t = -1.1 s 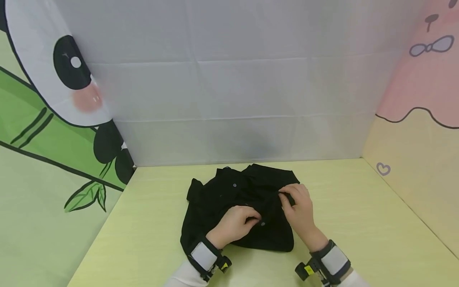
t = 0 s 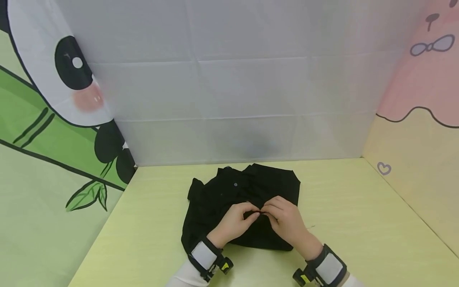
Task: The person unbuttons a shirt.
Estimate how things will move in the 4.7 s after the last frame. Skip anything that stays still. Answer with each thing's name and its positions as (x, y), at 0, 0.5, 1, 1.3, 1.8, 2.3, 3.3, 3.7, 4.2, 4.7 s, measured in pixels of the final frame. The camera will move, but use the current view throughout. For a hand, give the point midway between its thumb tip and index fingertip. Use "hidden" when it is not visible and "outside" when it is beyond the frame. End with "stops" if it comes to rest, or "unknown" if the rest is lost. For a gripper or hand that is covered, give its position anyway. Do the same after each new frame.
black button-up shirt: (242, 199) (243, 196) (243, 196) (242, 197) (243, 196) (243, 197) (243, 212) (241, 211) (245, 212) (241, 207)
left hand: (253, 213) (250, 207) (250, 208) (250, 209) (249, 206) (250, 208) (214, 172) (228, 200) (237, 200) (257, 227)
right hand: (254, 209) (251, 207) (251, 209) (252, 210) (252, 207) (254, 205) (268, 203) (273, 199) stops

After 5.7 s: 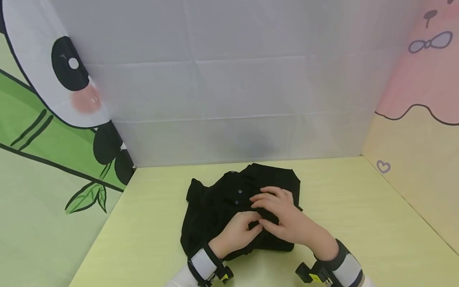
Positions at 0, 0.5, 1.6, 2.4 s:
black button-up shirt: (240, 206) (241, 206) (245, 196) (245, 209)
left hand: (258, 225) (255, 224) (254, 207) (219, 194)
right hand: (250, 213) (254, 223) (256, 206) (279, 203)

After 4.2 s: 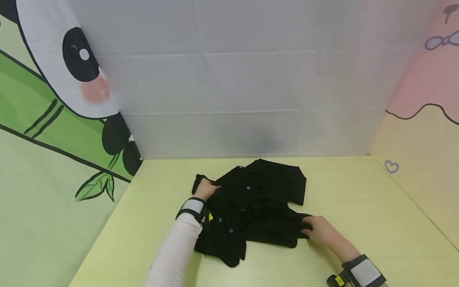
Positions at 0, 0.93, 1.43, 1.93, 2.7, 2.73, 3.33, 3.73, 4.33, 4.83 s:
black button-up shirt: (251, 210) (256, 216) (255, 223) (256, 222) (256, 216) (257, 216) (257, 211) (259, 208) (260, 207) (258, 191)
left hand: (210, 188) (249, 183) (249, 196) (246, 196) (232, 179) (230, 177) (219, 174) (219, 163) (212, 161) (187, 119)
right hand: (294, 229) (292, 198) unknown

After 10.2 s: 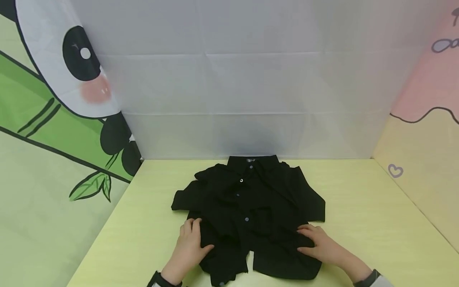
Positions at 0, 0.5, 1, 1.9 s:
left hand: (201, 232) (191, 231) (178, 225) (156, 219)
right hand: (289, 240) (298, 241) unknown

